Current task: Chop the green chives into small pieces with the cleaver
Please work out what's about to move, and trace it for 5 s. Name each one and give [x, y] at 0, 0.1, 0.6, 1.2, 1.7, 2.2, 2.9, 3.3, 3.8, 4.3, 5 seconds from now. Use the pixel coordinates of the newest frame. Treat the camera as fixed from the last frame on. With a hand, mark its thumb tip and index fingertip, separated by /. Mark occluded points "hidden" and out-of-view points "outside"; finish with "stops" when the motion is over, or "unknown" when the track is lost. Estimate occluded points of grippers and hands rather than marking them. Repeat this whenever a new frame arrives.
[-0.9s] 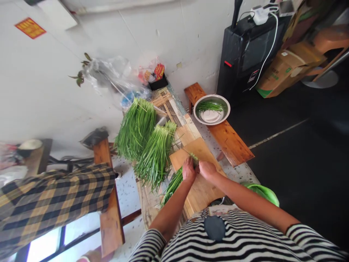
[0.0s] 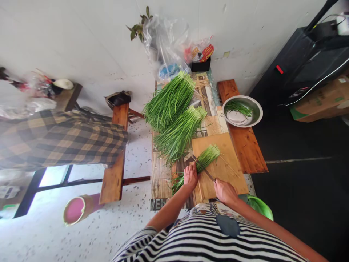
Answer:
cleaver with wooden handle: [204, 170] [204, 170] [202, 169] [202, 163] [203, 165] [228, 171] [240, 172] [238, 172] [242, 171] [231, 178] [230, 183]
skewered bunch of chives: [199, 164] [199, 165] [200, 162] [209, 155] stops
skewered bunch of chives: hidden hidden hidden hidden hidden hidden [180, 126] [186, 134] [193, 180] stops
bunch of cut chive leaves: hidden hidden hidden hidden [167, 183] [167, 181] [181, 179] [181, 179] hidden hidden hidden
right hand: [215, 182]/[216, 186] [215, 183]/[215, 186] [210, 179]/[211, 183] [211, 175]/[212, 178] [213, 178]/[214, 181] [238, 190]/[234, 191] [248, 190]/[244, 190] [247, 188]/[244, 191] [251, 190]/[249, 195] [240, 197]/[239, 201] [239, 199]/[236, 203]

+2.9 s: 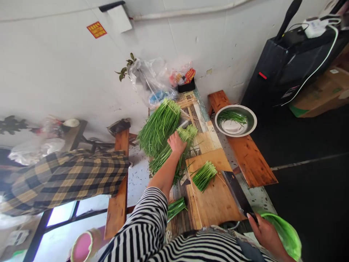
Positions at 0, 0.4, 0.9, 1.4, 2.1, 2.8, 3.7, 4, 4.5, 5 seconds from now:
cleaver with wooden handle: [238, 193] [236, 194] [238, 193] [229, 201] [230, 207] [226, 192] [227, 216] [221, 214] [210, 215] [210, 214]
skewered bunch of chives: [170, 151] [172, 163] [190, 207] stops
left hand: [185, 142]/[176, 131] [179, 164]/[166, 147] [223, 203]/[216, 182] [224, 202]/[218, 184] [222, 201]/[216, 184] [221, 205]/[213, 186] [211, 215]/[205, 194] [206, 211]/[199, 194] [206, 209]/[200, 195] [203, 208]/[200, 196]
right hand: [249, 216]/[246, 215] [247, 214]/[245, 218] [250, 218]/[251, 223] [242, 225]/[242, 230] [241, 228]/[240, 232] [238, 214]/[239, 218] [242, 248]/[241, 250] [233, 244]/[233, 246] [221, 238]/[223, 241] [221, 238]/[224, 242]

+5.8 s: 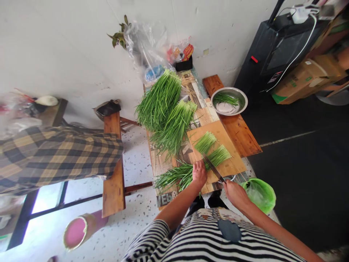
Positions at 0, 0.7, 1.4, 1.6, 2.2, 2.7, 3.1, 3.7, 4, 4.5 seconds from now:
cleaver with wooden handle: [214, 169] [210, 164] [209, 164] [208, 163] [210, 165] [230, 177] [204, 161] [187, 164] [176, 159] [166, 160]
skewered bunch of chives: [193, 170] [218, 155] [218, 155] [218, 155] [218, 155] [218, 155] [218, 155] [218, 155] [216, 156] [219, 159]
bunch of cut chive leaves: hidden [176, 176] [156, 168] [169, 170] [167, 173] stops
left hand: [203, 169]/[202, 160] [200, 166]/[202, 164] [173, 160]/[176, 154] [177, 165]/[180, 160] [187, 177]/[179, 155] [205, 173]/[201, 163] [221, 176]/[221, 173] [197, 174]/[199, 176] [186, 170]/[190, 171] [176, 168]/[179, 169]
right hand: [225, 184]/[227, 188] [219, 176]/[222, 181] [218, 176]/[221, 181] [218, 176]/[220, 180] [218, 178]/[220, 182] [237, 194]/[238, 188] [217, 184]/[215, 170] [207, 193]/[209, 176] [233, 174]/[234, 170] [237, 171]/[236, 172]

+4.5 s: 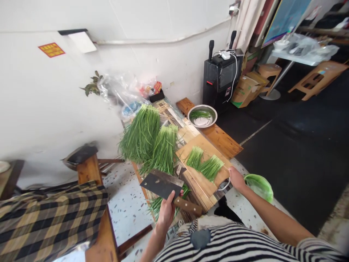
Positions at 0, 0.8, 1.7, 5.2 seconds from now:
cleaver with wooden handle: [163, 186] [165, 186] [180, 170] hidden
skewered bunch of chives: [194, 157] [193, 157] [198, 158] [171, 115]
skewered bunch of chives: [211, 167] [198, 160] [199, 160] [172, 114]
left hand: [175, 190]/[178, 191] [178, 187]/[181, 186] [189, 170]/[194, 171] [171, 130]/[160, 127]
right hand: [229, 172]/[229, 173] [212, 156]/[212, 158] [212, 155]/[207, 155] unknown

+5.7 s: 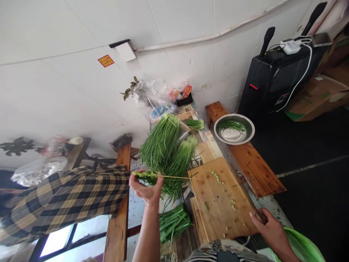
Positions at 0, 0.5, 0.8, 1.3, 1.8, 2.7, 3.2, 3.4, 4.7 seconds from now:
cleaver with wooden handle: [245, 194] [233, 209] [233, 204] [222, 199] [221, 202] [224, 184] [205, 209] [204, 209] [204, 197]
skewered bunch of chives: [147, 178] [175, 201] [183, 207] [184, 204] [183, 204] [185, 205] [185, 207] [185, 208] [209, 198]
right hand: [251, 211]/[255, 214] [244, 236]/[248, 243] [241, 231]/[243, 232] [231, 223]/[233, 227] [228, 223]/[230, 227] [232, 208]/[235, 211] [215, 234]/[216, 237] [212, 235]/[214, 237] [209, 217]/[212, 218]

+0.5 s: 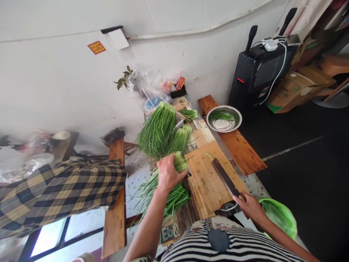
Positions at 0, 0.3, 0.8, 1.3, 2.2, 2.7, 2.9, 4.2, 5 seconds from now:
cleaver with wooden handle: [225, 178] [225, 173] [216, 173] [215, 176] [217, 161] [202, 181] [201, 182] [200, 174] [230, 172]
skewered bunch of chives: [177, 173] [183, 183] [183, 181] [182, 182] [184, 182] [184, 184] [184, 184] [206, 172] [206, 172]
right hand: [234, 194]/[237, 201] [232, 191]/[233, 193] [224, 189]/[225, 193] [221, 189]/[223, 193] [225, 178]/[227, 181] [211, 198]/[212, 201] [209, 200]/[210, 202] [206, 189]/[208, 190] [233, 195]/[236, 198]

